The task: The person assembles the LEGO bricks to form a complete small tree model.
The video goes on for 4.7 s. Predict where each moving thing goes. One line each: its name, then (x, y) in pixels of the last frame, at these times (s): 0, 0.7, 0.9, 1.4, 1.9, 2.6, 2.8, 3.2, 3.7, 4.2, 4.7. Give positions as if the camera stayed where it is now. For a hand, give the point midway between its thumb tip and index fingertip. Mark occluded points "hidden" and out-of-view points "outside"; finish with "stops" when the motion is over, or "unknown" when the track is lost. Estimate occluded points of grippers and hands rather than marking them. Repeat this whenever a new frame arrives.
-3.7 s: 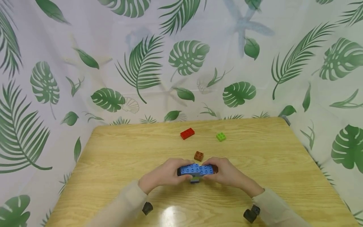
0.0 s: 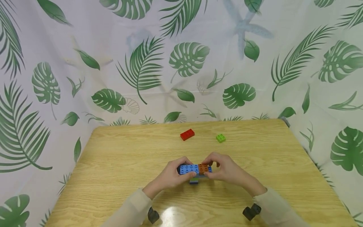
red rectangular LEGO brick: (187, 134) (187, 134) (187, 134) (187, 134) (187, 134) (187, 134) (187, 134) (187, 135) (189, 134) (189, 140) (190, 151)
left hand: (199, 165) (199, 165) (199, 165) (197, 158) (188, 135) (189, 133) (190, 134) (189, 134) (191, 135) (191, 140) (191, 149)

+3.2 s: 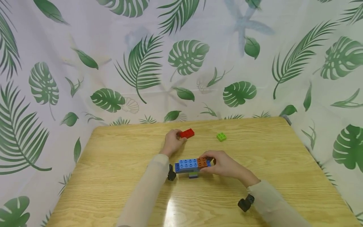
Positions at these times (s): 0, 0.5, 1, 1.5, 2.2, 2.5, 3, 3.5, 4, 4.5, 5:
red rectangular LEGO brick: (187, 134) (189, 134) (189, 139) (191, 150) (193, 161) stops
left hand: (190, 133) (191, 134) (191, 140) (191, 149) (193, 158) stops
right hand: (203, 162) (203, 162) (203, 162) (204, 162) (204, 162) (202, 159) (201, 158) (201, 157) (202, 157) (202, 153) (218, 136)

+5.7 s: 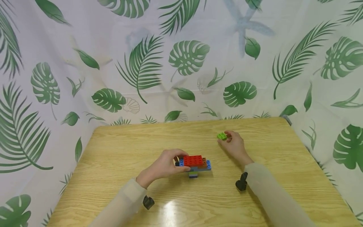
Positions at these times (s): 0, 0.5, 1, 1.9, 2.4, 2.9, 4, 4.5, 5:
lime green square LEGO brick: (222, 136) (222, 136) (221, 137) (205, 140) (196, 152) (193, 157) (193, 157) (193, 158) (192, 152)
right hand: (224, 134) (224, 134) (223, 134) (209, 139) (201, 150) (199, 154) (199, 156) (199, 156) (200, 149)

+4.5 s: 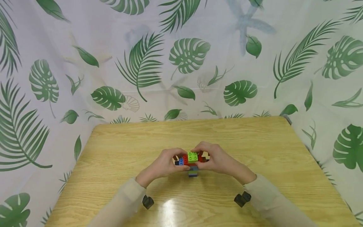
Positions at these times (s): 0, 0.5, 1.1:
right hand: (199, 155) (200, 148) unknown

